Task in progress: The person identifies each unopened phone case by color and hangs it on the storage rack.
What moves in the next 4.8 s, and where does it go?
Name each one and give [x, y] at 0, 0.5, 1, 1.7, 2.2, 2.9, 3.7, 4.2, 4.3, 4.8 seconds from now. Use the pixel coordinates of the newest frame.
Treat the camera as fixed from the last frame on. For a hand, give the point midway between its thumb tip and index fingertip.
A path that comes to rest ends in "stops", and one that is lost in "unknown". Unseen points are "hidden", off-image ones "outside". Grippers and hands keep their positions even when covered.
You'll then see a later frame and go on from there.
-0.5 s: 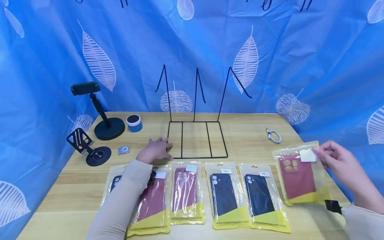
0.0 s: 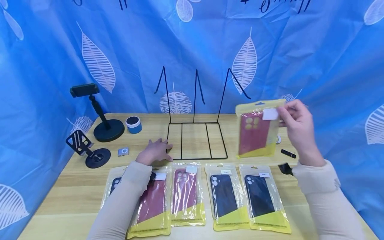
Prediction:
pink phone case in yellow packet: [257, 130] [243, 123] [232, 105] [226, 95] [228, 92] stops
black phone case in yellow packet: [263, 197] [263, 197] [263, 197] [263, 197] [263, 197] [263, 197] [262, 197] [264, 191] [264, 188] [257, 171]
right hand: [282, 110] [264, 100] [251, 85] [244, 77] [247, 83] [258, 159] [261, 172] [266, 164] [267, 160] [261, 147]

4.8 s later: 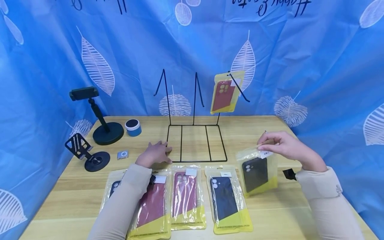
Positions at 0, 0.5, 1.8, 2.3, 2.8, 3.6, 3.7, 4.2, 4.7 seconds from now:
black phone case in yellow packet: [257, 173] [250, 133] [234, 111] [229, 99] [227, 96] stops
right hand: [261, 148] [262, 111] [242, 81] [240, 75] [242, 74] [233, 136] [229, 149] [223, 167] [225, 168]

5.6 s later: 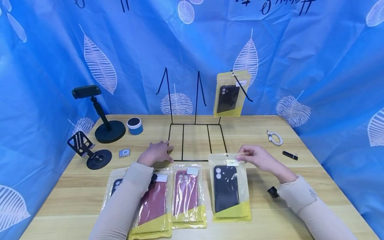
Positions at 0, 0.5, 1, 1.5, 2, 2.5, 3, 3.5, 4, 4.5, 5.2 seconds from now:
black phone case in yellow packet: [229, 188] [233, 148] [243, 131] [247, 124] [240, 118] [233, 104] [232, 100] stops
pink phone case in yellow packet: [188, 195] [188, 195] [188, 195] [188, 195] [188, 195] [188, 195] [188, 195] [188, 195] [188, 195] [188, 198] [195, 182]
right hand: [239, 161] [255, 137] [267, 110] [265, 101] [255, 92] [249, 80] [249, 77] [251, 106] [201, 168] [197, 172] [207, 153]

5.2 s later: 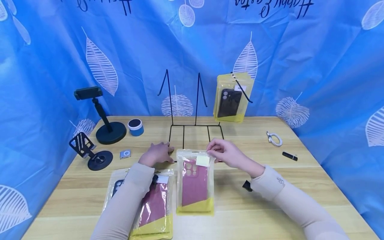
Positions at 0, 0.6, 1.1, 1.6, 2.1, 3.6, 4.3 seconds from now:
pink phone case in yellow packet: [196, 183] [208, 133] [204, 126] [201, 111] [199, 100] stops
right hand: [208, 153] [225, 106] [219, 101] [211, 89] [208, 80] [226, 156] [223, 155]

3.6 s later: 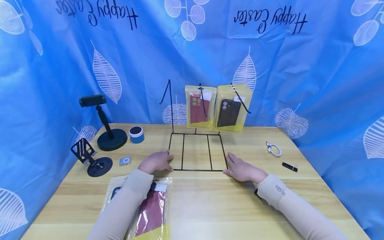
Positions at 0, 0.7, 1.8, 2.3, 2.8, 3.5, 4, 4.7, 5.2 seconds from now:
pink phone case in yellow packet: [151, 214] [151, 214] [156, 210] [167, 149] [163, 131] [163, 122] [166, 110] [165, 108] [165, 105]
left hand: [173, 164] [149, 175] [150, 180] [157, 130] [154, 103] [157, 97] [161, 87] [157, 85] [136, 137]

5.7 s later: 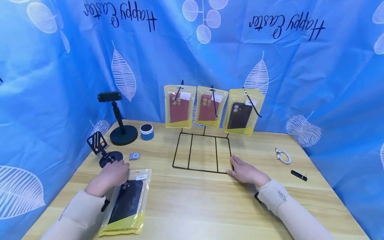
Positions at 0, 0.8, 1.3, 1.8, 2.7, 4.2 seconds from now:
black phone case in yellow packet: [126, 201] [130, 204] [151, 186] [171, 141] [175, 123] [180, 109]

